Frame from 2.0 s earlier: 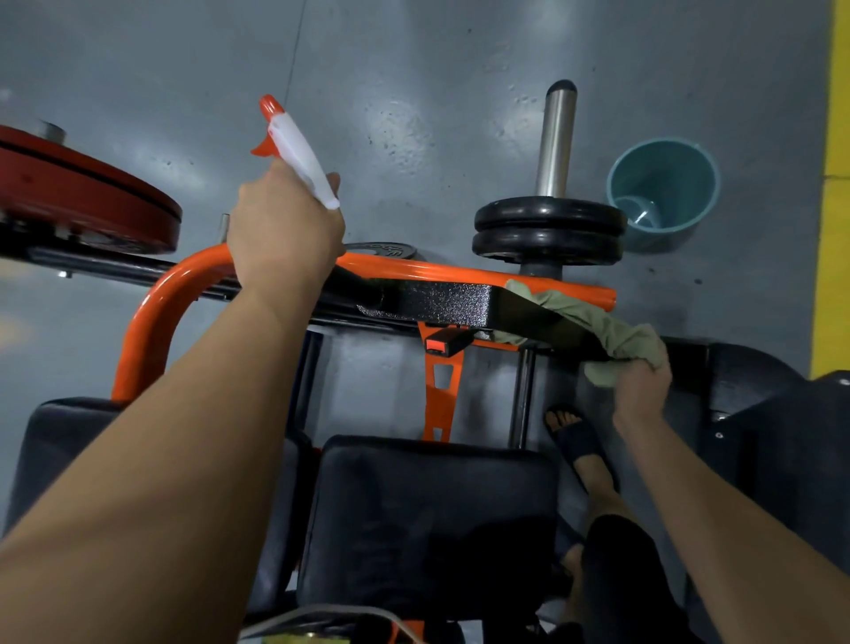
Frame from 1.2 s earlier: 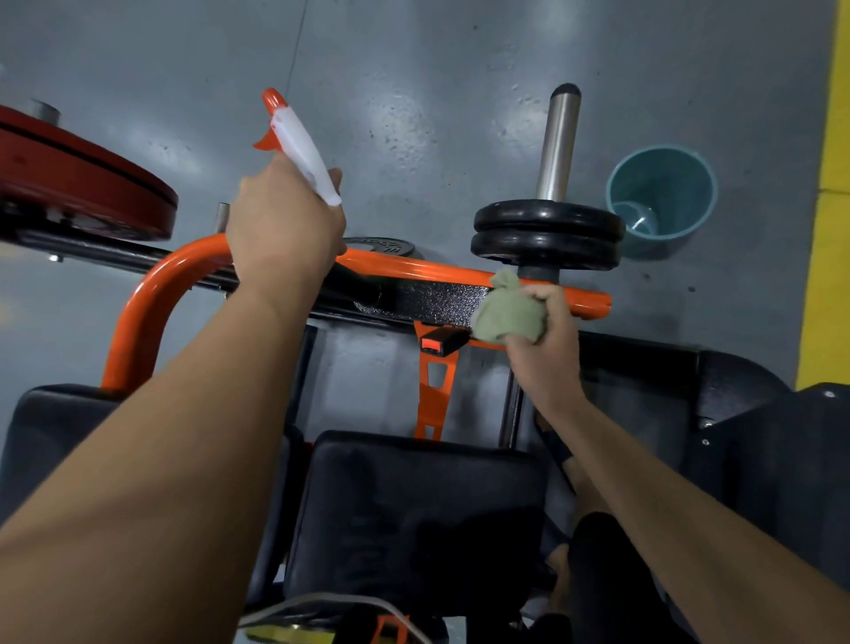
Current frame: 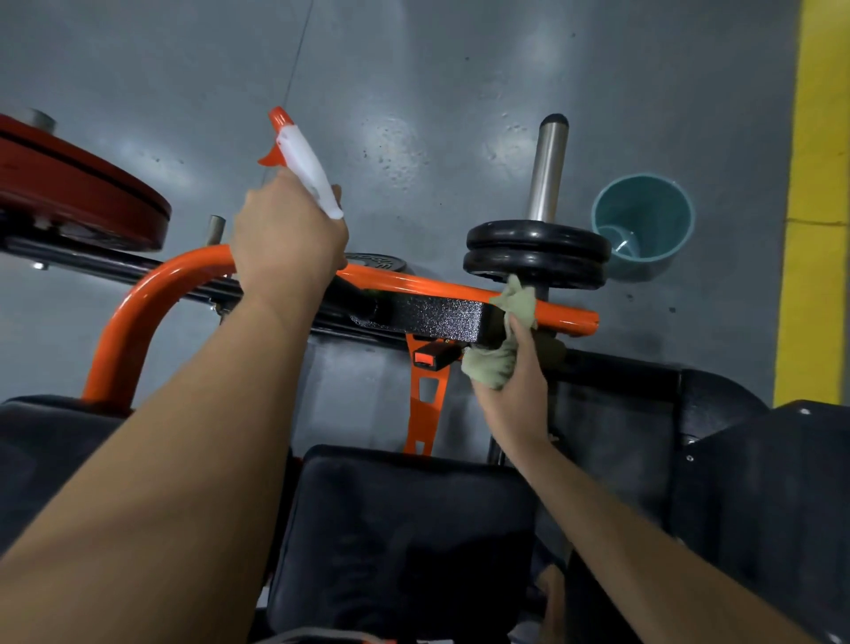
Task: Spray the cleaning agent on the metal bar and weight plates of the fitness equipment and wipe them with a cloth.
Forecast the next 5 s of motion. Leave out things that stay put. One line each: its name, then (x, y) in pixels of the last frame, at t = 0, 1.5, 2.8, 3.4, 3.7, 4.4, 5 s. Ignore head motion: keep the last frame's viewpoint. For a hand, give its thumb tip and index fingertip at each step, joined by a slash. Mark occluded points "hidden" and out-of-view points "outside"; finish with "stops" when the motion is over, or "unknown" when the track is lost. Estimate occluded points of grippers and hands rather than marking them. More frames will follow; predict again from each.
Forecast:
green spray bottle with white and orange nozzle: (305, 181) (304, 179) (302, 179) (296, 198) (307, 177) (438, 162) (545, 191)
light green cloth: (502, 340) (429, 321) (529, 352) (503, 331) (489, 325) (488, 205) (525, 270)
left hand: (341, 179)/(308, 203) (339, 183)/(307, 205) (335, 187)/(304, 212) (326, 199)/(294, 165) (328, 213)/(328, 171) (481, 156)/(490, 156) (559, 188)/(553, 189)
right hand: (477, 363)/(505, 318) (425, 332)/(421, 277) (529, 379)/(553, 323) (503, 376)/(530, 322) (504, 343)/(487, 337) (481, 246)/(489, 172) (540, 226)/(506, 135)

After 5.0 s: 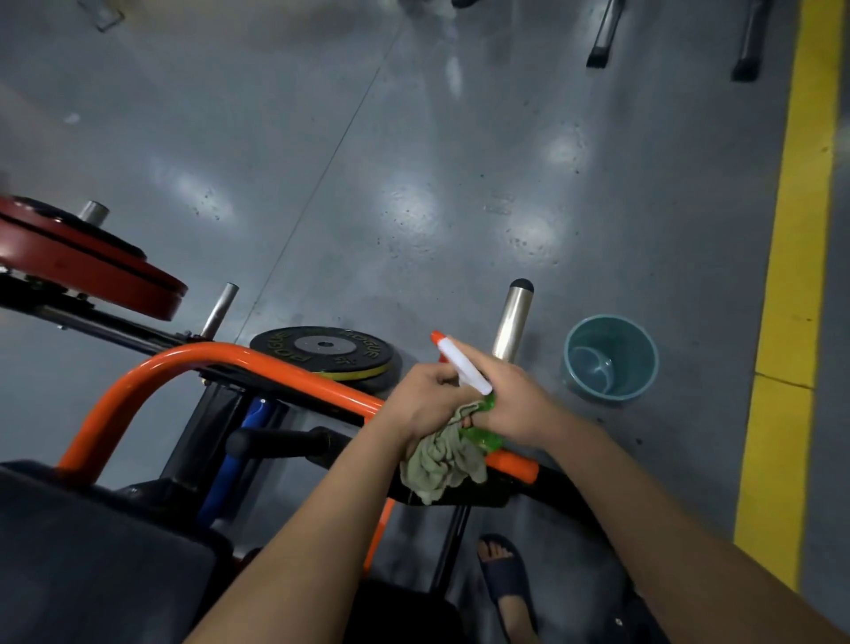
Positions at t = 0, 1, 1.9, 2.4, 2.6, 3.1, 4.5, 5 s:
green spray bottle with white and orange nozzle: (473, 389) (541, 531) (499, 459) (409, 419) (384, 402) (353, 398) (367, 400) (365, 398)
light green cloth: (444, 458) (421, 469) (424, 479) (411, 504) (411, 484) (515, 386) (451, 382) (495, 398)
left hand: (482, 393)/(481, 387) (411, 452)/(397, 453) (437, 464)/(431, 431) (415, 423)/(423, 401) (404, 411)/(399, 387) (376, 417)/(359, 395) (379, 392)/(371, 406) (380, 391)/(372, 410)
right hand: (465, 417)/(449, 336) (526, 489)/(522, 463) (484, 445)/(482, 411) (385, 437)/(460, 363) (398, 457)/(392, 462) (526, 405)/(531, 376) (431, 386)/(439, 363) (481, 402)/(502, 375)

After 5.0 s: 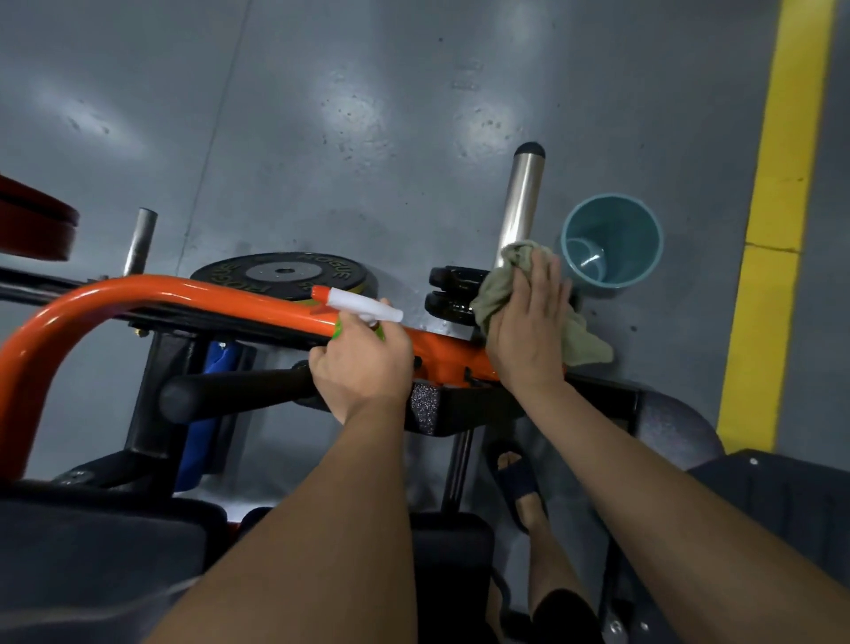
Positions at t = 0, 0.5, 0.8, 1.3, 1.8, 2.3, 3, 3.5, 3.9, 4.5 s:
light green cloth: (521, 295) (531, 297) (534, 299) (483, 295) (583, 315) (582, 320) (565, 284) (490, 274) (467, 285) (485, 313)
right hand: (506, 301)/(525, 265) (541, 338)/(561, 273) (526, 342)/(558, 269) (487, 298)/(493, 254) (585, 337)/(579, 329) (577, 351)/(567, 338) (549, 356)/(564, 272) (493, 312)/(485, 260) (477, 284)/(489, 287) (444, 296)/(457, 297)

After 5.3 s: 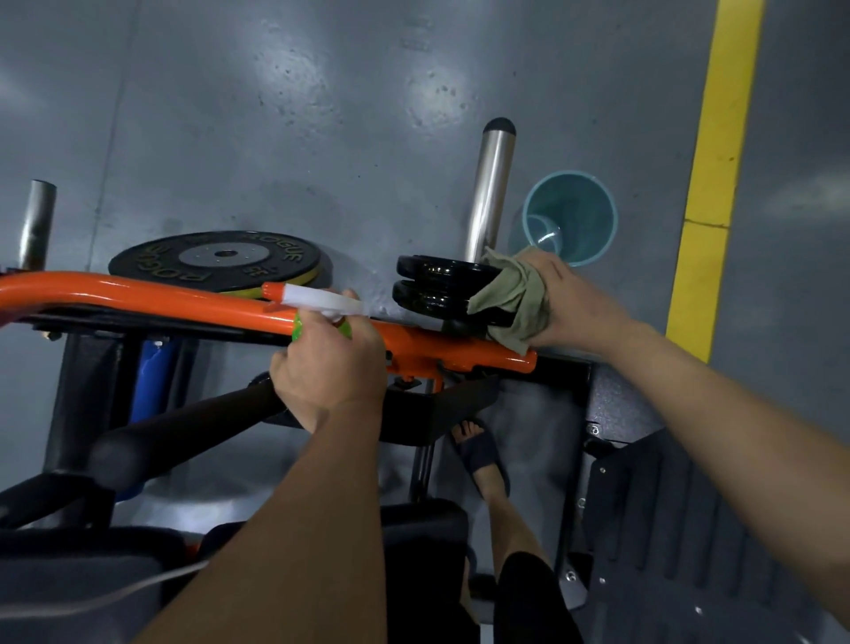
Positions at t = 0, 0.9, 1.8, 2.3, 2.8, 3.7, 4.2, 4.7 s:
green spray bottle with white and orange nozzle: (320, 308) (320, 306) (318, 306) (316, 304) (309, 305) (506, 387) (608, 399) (617, 448)
light green cloth: (515, 297) (399, 278) (479, 281) (461, 291) (418, 318) (560, 449) (607, 490) (498, 379)
left hand: (344, 293)/(337, 325) (342, 291)/(329, 319) (342, 290)/(329, 314) (344, 288)/(326, 313) (338, 293)/(318, 318) (593, 405)/(592, 398) (676, 475)/(645, 452) (512, 362)/(492, 351)
right hand: (510, 344)/(517, 259) (422, 295)/(400, 273) (503, 326)/(499, 296) (405, 295)/(412, 274) (419, 311)/(431, 293) (625, 353)/(570, 384) (571, 451)/(578, 367) (593, 414)/(587, 392)

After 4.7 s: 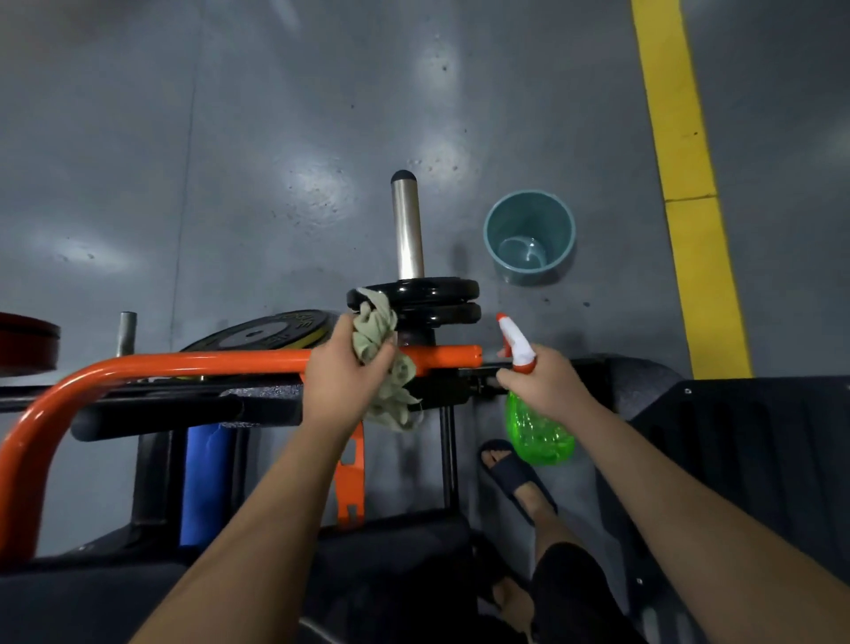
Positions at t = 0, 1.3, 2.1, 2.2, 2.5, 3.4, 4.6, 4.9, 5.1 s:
green spray bottle with white and orange nozzle: (534, 405) (389, 303) (274, 330) (278, 343) (288, 344) (285, 339) stops
light green cloth: (382, 356) (385, 411) (453, 286) (457, 281) (396, 288) (384, 305) (373, 302) (348, 307) (422, 295)
left hand: (389, 339)/(374, 335) (415, 331)/(429, 326) (322, 320)/(306, 333) (326, 333)/(304, 357) (319, 334)/(311, 353) stops
right hand: (503, 378)/(498, 362) (358, 321)/(371, 249) (449, 291)/(445, 279) (443, 285)/(444, 268) (378, 322)/(411, 286) (402, 332)/(385, 301) (360, 302)/(368, 292) (342, 323)/(343, 308) (427, 305)/(432, 273)

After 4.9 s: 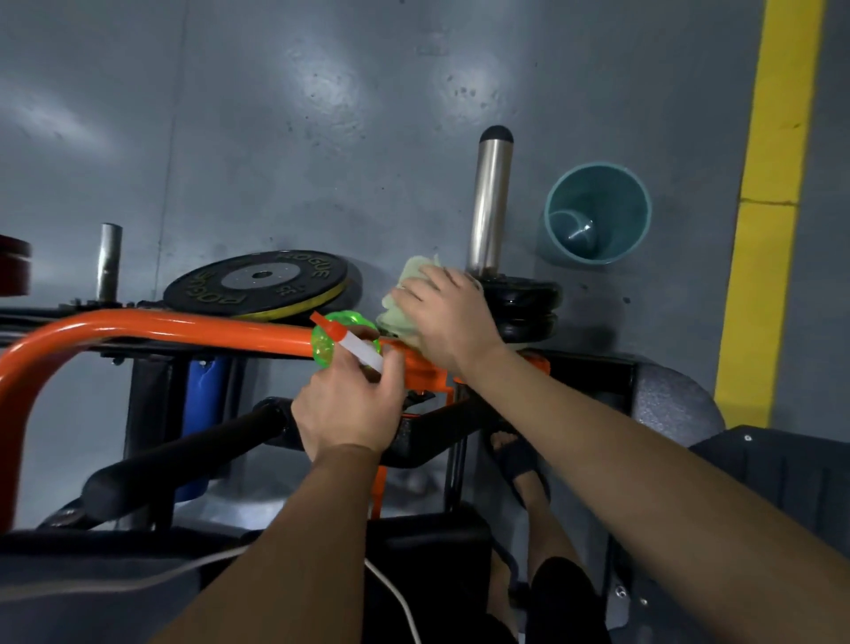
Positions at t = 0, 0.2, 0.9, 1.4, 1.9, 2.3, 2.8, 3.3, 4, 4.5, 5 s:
light green cloth: (412, 300) (508, 304) (493, 310) (545, 318) (553, 318) (502, 306) (507, 308) (491, 317) (491, 319) (418, 313) (384, 292)
left hand: (384, 343)/(366, 365) (385, 346)/(369, 370) (385, 342)/(369, 362) (379, 340)/(368, 362) (381, 341)/(369, 354) (383, 339)/(368, 354) (373, 339)/(362, 361) (373, 339)/(362, 362) (375, 334)/(364, 348) (380, 337)/(363, 353) (379, 337)/(363, 360)
right hand: (403, 320)/(404, 299) (515, 320)/(524, 277) (486, 320)/(490, 278) (509, 354)/(520, 302) (513, 346)/(532, 285) (486, 323)/(501, 286) (526, 322)/(529, 296) (499, 356)/(508, 284) (502, 327)/(518, 284) (436, 336)/(421, 295) (386, 339)/(391, 329)

